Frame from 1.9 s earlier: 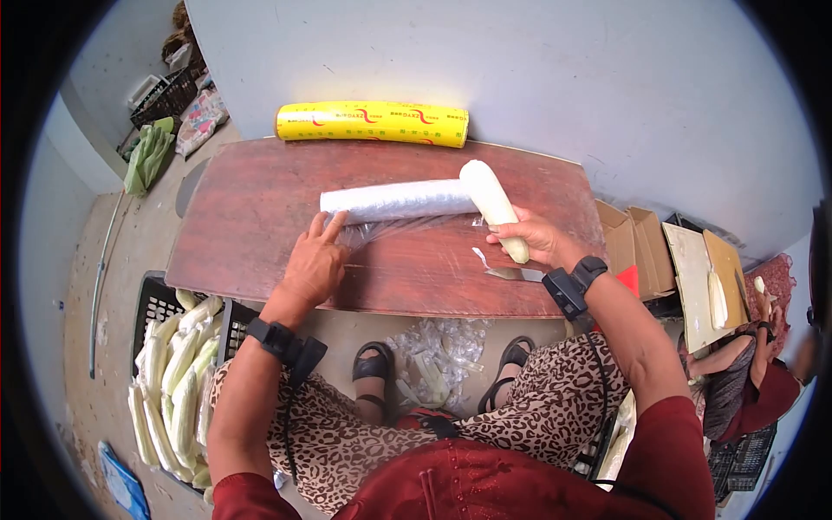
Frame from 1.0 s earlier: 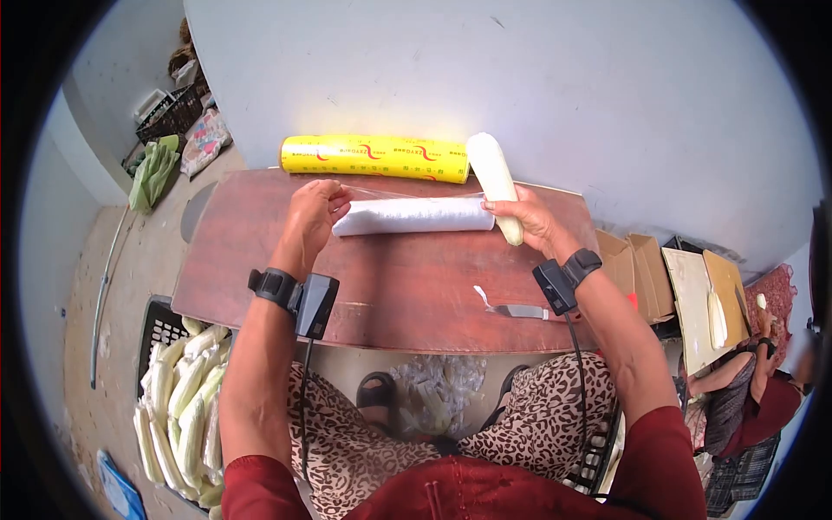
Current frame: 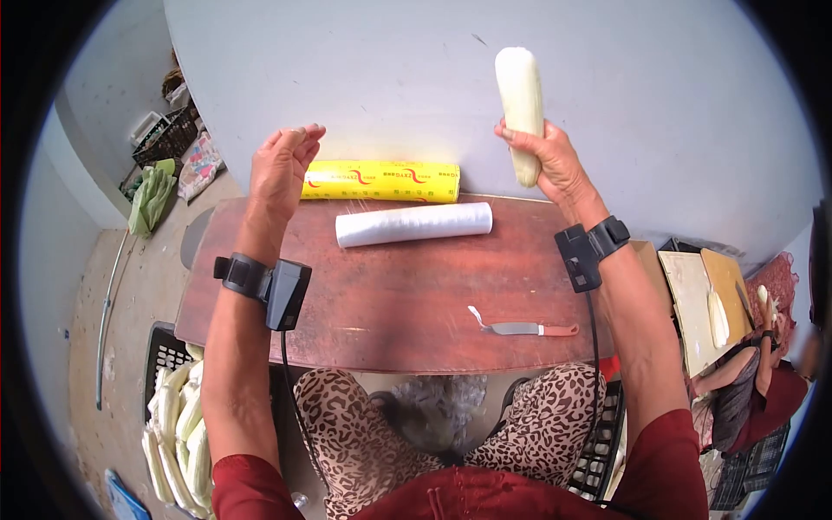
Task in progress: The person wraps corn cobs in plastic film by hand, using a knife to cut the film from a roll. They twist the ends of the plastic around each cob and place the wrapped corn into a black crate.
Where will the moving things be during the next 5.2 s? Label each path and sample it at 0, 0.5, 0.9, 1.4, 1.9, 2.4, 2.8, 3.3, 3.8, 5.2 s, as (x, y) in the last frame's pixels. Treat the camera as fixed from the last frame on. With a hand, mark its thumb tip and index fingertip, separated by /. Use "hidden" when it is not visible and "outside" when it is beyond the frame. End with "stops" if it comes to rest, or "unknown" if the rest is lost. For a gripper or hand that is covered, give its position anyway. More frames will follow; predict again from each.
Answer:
pale corn cob: (521, 114) (547, 104) (567, 234) (539, 334) (507, 377) (501, 417) (429, 375) (422, 358) (428, 356) (429, 351)
clear plastic film roll: (413, 224) (429, 217) (436, 230) (438, 266) stops
left hand: (301, 129)/(305, 132) (309, 111)/(315, 115) (309, 228)/(318, 245) (350, 383)/(350, 394) (360, 403)/(359, 409) (363, 403)/(361, 410) (363, 403)/(362, 410) (358, 408)/(357, 413) (350, 379)/(355, 380) (392, 350)/(383, 320)
right hand: (505, 135)/(507, 122) (528, 126)/(532, 116) (559, 287)/(557, 243) (543, 381)/(539, 341) (523, 410)/(514, 377) (532, 415)/(511, 398) (457, 399)/(441, 361) (440, 381)/(427, 339) (446, 387)/(433, 340) (444, 366)/(435, 338)

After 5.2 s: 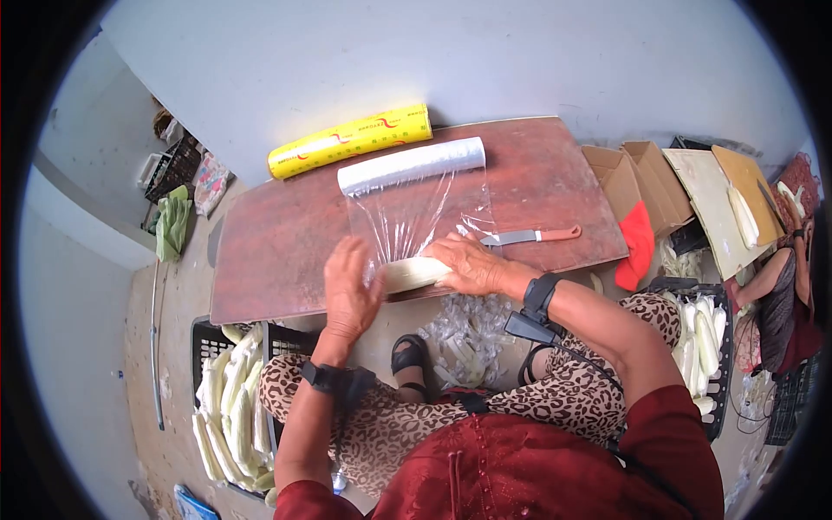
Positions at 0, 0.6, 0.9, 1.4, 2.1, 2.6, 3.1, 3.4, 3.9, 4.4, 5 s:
left hand: (382, 272)/(366, 245) (378, 295)/(372, 275) (331, 292)/(326, 283) (413, 296)/(406, 259) (408, 294)/(404, 266) (409, 286)/(406, 260) (408, 285)/(407, 265) (397, 277)/(398, 270) (427, 288)/(416, 251) (414, 293)/(397, 264) (383, 299)/(359, 256)
right hand: (442, 284)/(426, 257) (443, 282)/(426, 255) (442, 284)/(425, 259) (447, 286)/(428, 259) (494, 266)/(495, 263) (480, 200)/(475, 195) (445, 286)/(428, 255) (445, 287)/(427, 259) (442, 283)/(428, 256) (455, 285)/(446, 257) (487, 250)/(480, 230)

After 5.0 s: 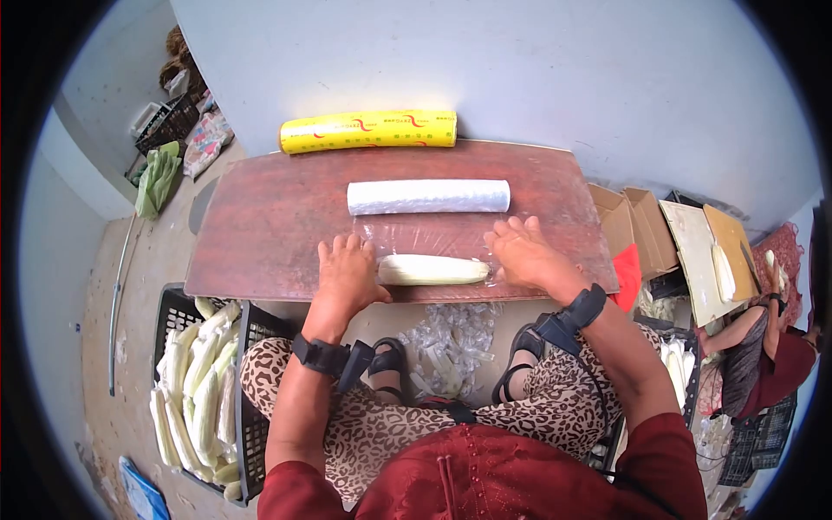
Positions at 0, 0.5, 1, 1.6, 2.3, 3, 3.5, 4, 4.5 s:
pale corn cob: (433, 270) (430, 265) (430, 258) (438, 252) stops
knife with orange-red handle: (537, 258) (537, 258) (537, 258) (537, 258) (566, 257) (542, 312) (542, 312) hidden hidden
left hand: (388, 298)/(369, 249) (422, 292)/(413, 251) (412, 282)/(393, 242) (433, 283)/(431, 236) (429, 273)/(427, 241) (427, 270)/(429, 239) (429, 271)/(430, 238) (439, 276)/(428, 237) (436, 273)/(428, 237)
right hand: (500, 266)/(496, 245) (447, 285)/(437, 256) (449, 273)/(443, 243) (471, 270)/(463, 241) (578, 261)/(582, 255) (577, 256)/(585, 263) (552, 355)/(555, 350) (536, 308)/(543, 296) (539, 314)/(549, 301)

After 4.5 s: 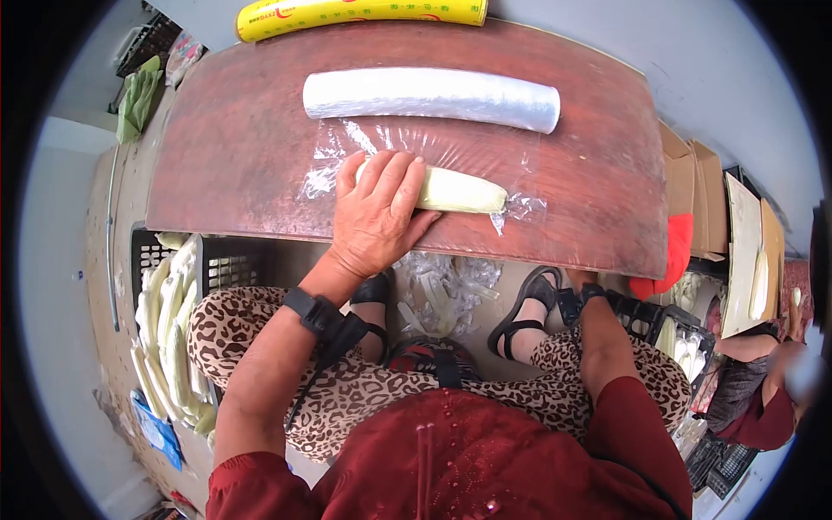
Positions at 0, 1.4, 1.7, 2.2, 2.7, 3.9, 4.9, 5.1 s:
pale corn cob: (434, 188) (432, 193) (430, 191) (424, 192) (418, 180) (419, 190) (420, 184) (424, 183)
knife with orange-red handle: hidden (595, 293) (615, 310) (421, 136) (367, 130) (382, 139) (380, 143) (402, 144)
left hand: (430, 212)/(421, 160) (426, 219)/(415, 169) (421, 219)/(411, 162) (420, 224)/(403, 165) (287, 125)/(294, 125) (397, 221)/(393, 166) (394, 212)/(391, 158) (392, 211)/(389, 159)
right hand: (562, 253)/(576, 239) (639, 286)/(640, 290) (664, 277)/(674, 273) (501, 140)/(500, 133) (425, 130)/(434, 129) (426, 145)/(431, 140) (424, 145)/(419, 145) (444, 148)/(443, 149)

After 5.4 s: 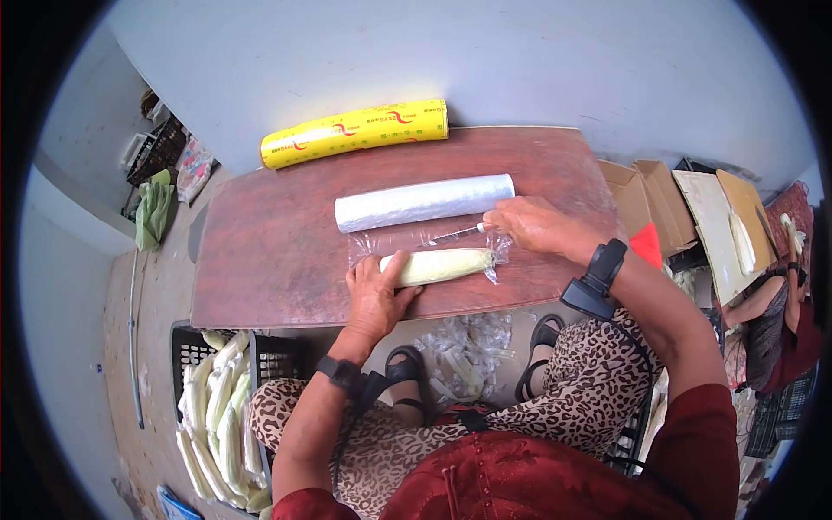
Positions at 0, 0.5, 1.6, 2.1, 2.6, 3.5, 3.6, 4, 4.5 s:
pale corn cob: (435, 266) (438, 265) (445, 267) (444, 271) (443, 272) (438, 295) (435, 304) (433, 308) (430, 322)
knife with orange-red handle: (473, 230) (586, 240) (451, 234) (450, 233) (443, 224) stops
left hand: (414, 291)/(407, 255) (412, 287)/(404, 249) (444, 290)/(438, 253) (443, 294)/(437, 258) (443, 295)/(439, 258) (436, 318)/(427, 282) (433, 324)/(428, 290) (432, 329)/(423, 292) (422, 343)/(419, 309)
right hand: (496, 227)/(496, 228) (609, 247)/(601, 240) (476, 236)/(477, 233) (471, 240)/(473, 234) (459, 228)/(433, 182) stops

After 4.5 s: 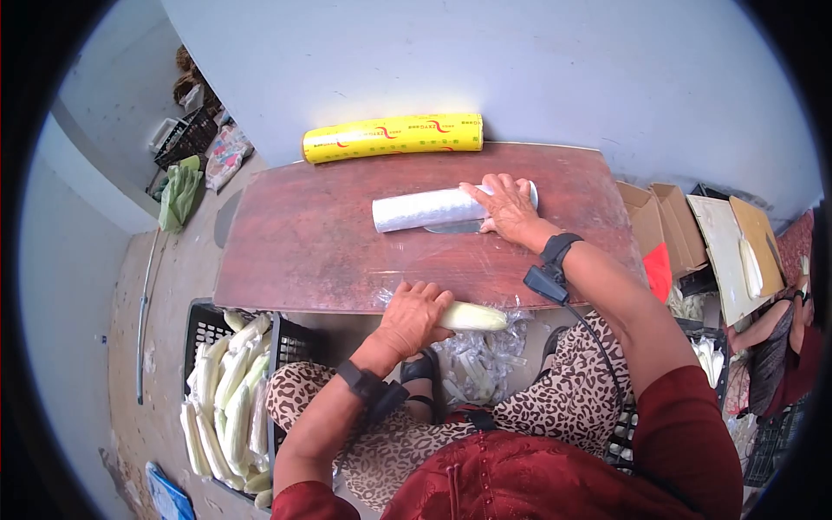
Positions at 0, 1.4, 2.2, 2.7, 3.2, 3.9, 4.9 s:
pale corn cob: (455, 315) (455, 311) (480, 330) (483, 317) (489, 321) (495, 302) (498, 306)
left hand: (445, 334)/(446, 302) (443, 297)/(462, 312) (465, 352)/(493, 338) (477, 330)/(499, 317) (498, 341)/(503, 317) (506, 324)/(504, 292) (503, 320)/(505, 300)
right hand: (485, 232)/(464, 187) (524, 189)/(514, 175) (556, 237)/(551, 234) (570, 229)/(559, 227) (590, 193)/(587, 210) (527, 228)/(536, 242) (537, 233)/(536, 235)

